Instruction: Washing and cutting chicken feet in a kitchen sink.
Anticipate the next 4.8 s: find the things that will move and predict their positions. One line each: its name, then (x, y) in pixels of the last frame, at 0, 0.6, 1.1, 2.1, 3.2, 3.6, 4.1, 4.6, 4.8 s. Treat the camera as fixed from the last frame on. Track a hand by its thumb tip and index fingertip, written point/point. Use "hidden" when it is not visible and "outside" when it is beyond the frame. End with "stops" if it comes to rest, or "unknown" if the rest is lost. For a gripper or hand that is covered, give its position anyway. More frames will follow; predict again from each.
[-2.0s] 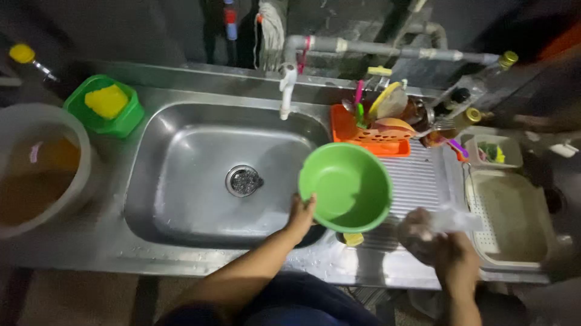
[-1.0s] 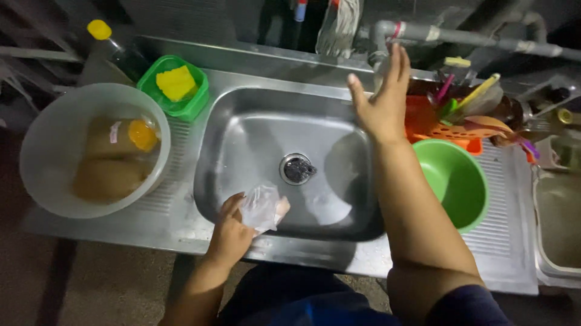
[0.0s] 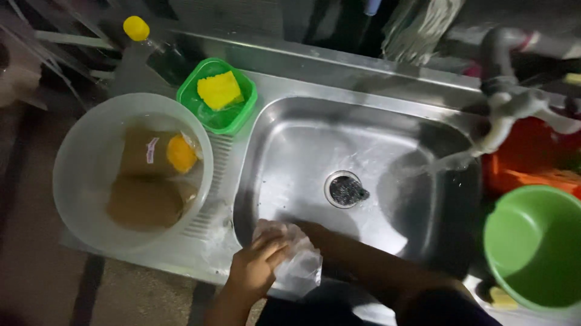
clear plastic bag: (292, 255) (284, 253) (296, 245) (282, 252) (273, 252) (284, 253) (333, 203) (376, 174) (372, 195)
steel wool scrubber: (347, 190) (347, 190) (347, 190) (347, 190) (267, 158) (404, 159) (412, 161) (420, 164) (367, 226)
left hand: (282, 254)/(288, 242) (264, 254)/(278, 244) (275, 255)/(293, 239) (268, 260)/(278, 247) (251, 276)/(271, 248) (266, 272)/(282, 240) (314, 207)/(327, 192) (361, 175)/(369, 159) (350, 197)/(363, 181)
right hand: (284, 194)/(282, 187) (308, 151)/(316, 135) (294, 221)/(289, 202) (263, 187)/(252, 173) (269, 167)/(267, 163) (395, 158)/(411, 150) (350, 240)/(354, 233) (386, 202)/(381, 198) (355, 198)/(350, 189)

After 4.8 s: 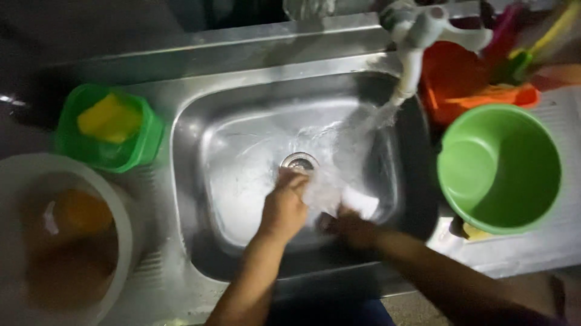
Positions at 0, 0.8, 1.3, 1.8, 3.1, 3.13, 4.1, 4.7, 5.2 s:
clear plastic bag: (321, 188) (281, 219) (284, 236) (304, 231) (296, 213) (296, 216) (299, 202) (304, 209) (280, 207)
white faucet handle: (463, 34) (463, 34) (463, 34) (405, 41) (385, 27) stops
steel wool scrubber: (327, 222) (358, 135) (220, 198) stops
green-handled knife: hidden hidden hidden hidden (401, 142) (394, 149) (319, 228) (313, 235) (313, 185)
left hand: (299, 198)/(308, 177) (264, 225)/(271, 210) (273, 244)/(274, 226) (290, 240)/(287, 223) (293, 223)/(291, 215) (292, 222)/(290, 213) (299, 214)/(298, 202) (305, 214)/(301, 204) (274, 216)/(270, 209)
right hand: (311, 191)/(306, 182) (332, 145)/(334, 131) (320, 182)/(327, 183) (370, 107)/(409, 70) (421, 198)/(421, 182) (414, 201)/(411, 183) (331, 238)/(328, 245) (328, 245)/(318, 246) (316, 213)/(313, 191)

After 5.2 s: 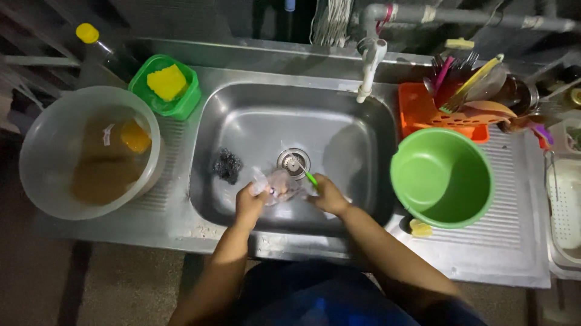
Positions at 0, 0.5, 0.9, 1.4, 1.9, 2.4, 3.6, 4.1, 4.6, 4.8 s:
clear plastic bag: (276, 186) (277, 192) (331, 218) (419, 218) (441, 223) (455, 257) (218, 243) outside outside outside
green-handled knife: (308, 175) (317, 166) (341, 172) (391, 197) (403, 185) (398, 184) (304, 200) (302, 167) (131, 134) (40, 116)
left hand: (270, 190)/(268, 184) (277, 193)/(274, 194) (323, 209)/(328, 197) (326, 206)/(327, 199) (327, 205)/(333, 194) (347, 205)/(326, 186) (275, 212)/(273, 196) (84, 210)/(95, 198) (100, 154)/(90, 141) (106, 121)/(89, 117)
right hand: (305, 199)/(306, 180) (317, 181)/(318, 179) (340, 192)/(341, 191) (390, 206)/(394, 206) (398, 191)/(399, 190) (390, 188)/(393, 189) (299, 206)/(300, 200) (303, 179)/(305, 171) unknown

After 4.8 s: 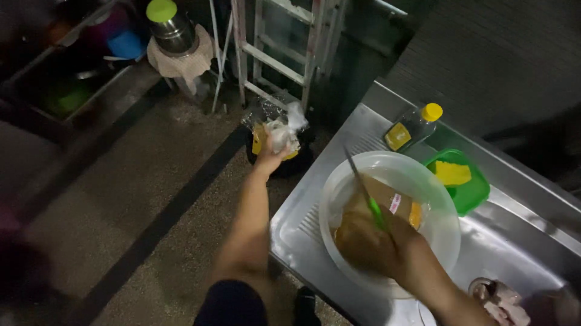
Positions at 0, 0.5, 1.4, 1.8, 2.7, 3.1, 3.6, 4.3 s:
green-handled knife: (369, 199) (407, 226) outside outside outside stops
left hand: (289, 148)/(271, 131) (351, 269)/(354, 264) outside outside outside (494, 318)/(490, 307) (524, 309)/(527, 312) (522, 311)/(519, 313)
right hand: (378, 236)/(374, 207) (420, 259)/(420, 237) outside outside outside (545, 317)/(540, 310) outside/(533, 311) (524, 325)/outside

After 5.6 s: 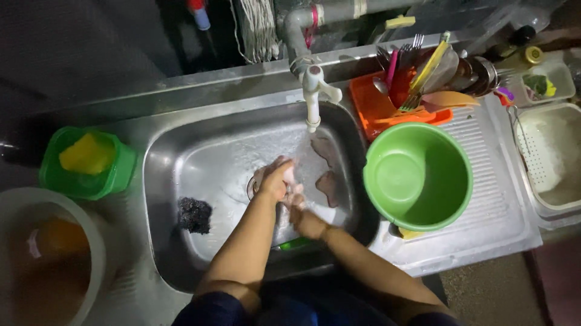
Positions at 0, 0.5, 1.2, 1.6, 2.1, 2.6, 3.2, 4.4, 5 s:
raw chicken piece: (295, 197) (325, 188) (320, 220) (319, 224) (319, 224) (319, 224) (319, 219) (312, 210) (398, 181)
raw chicken piece: (287, 172) (295, 152) hidden hidden hidden hidden hidden (306, 188) (343, 185)
raw chicken piece: (295, 204) (295, 204) (298, 206) (296, 165) (307, 156) (303, 158) (290, 144) (320, 184) (394, 169)
left hand: (289, 157)/(289, 157) (303, 144)/(303, 137) (292, 211)/(300, 198) (295, 160)/(299, 165) (302, 151)/(309, 150) (291, 149)/(304, 144) (326, 222)/(325, 210) (299, 182)/(301, 174) (270, 184)/(263, 170)
right hand: (295, 220)/(292, 219) (324, 162)/(331, 157) (313, 213)/(315, 214) (309, 180)/(310, 167) (303, 149)/(302, 136) (306, 156)/(304, 157) (275, 150)/(281, 145) (305, 201)/(307, 188) (400, 174)/(412, 173)

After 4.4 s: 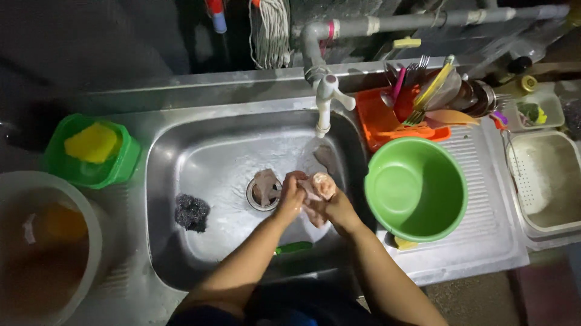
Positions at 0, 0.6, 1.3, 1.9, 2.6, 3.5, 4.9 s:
raw chicken piece: (314, 210) (400, 186) (394, 207) stops
raw chicken piece: (309, 188) (344, 188) (393, 188) stops
raw chicken piece: (323, 186) (395, 175) (376, 184) stops
raw chicken drumstick: (265, 184) (263, 181) (315, 149) (314, 149) (306, 152) (320, 178) (396, 174)
raw chicken piece: hidden hidden (263, 191) (263, 191) hidden (283, 169) (289, 161)
left hand: (302, 183)/(303, 175) (271, 184)/(265, 170) (318, 150)/(326, 148) (313, 142)/(316, 139) (300, 138)/(297, 128) (295, 172)/(289, 167) (282, 143)/(290, 150)
right hand: (308, 201)/(310, 188) (401, 180)/(412, 180) (317, 146)/(315, 133) (313, 148)/(315, 157) (300, 164)/(305, 163) (330, 193)/(332, 189) (293, 165)/(294, 159)

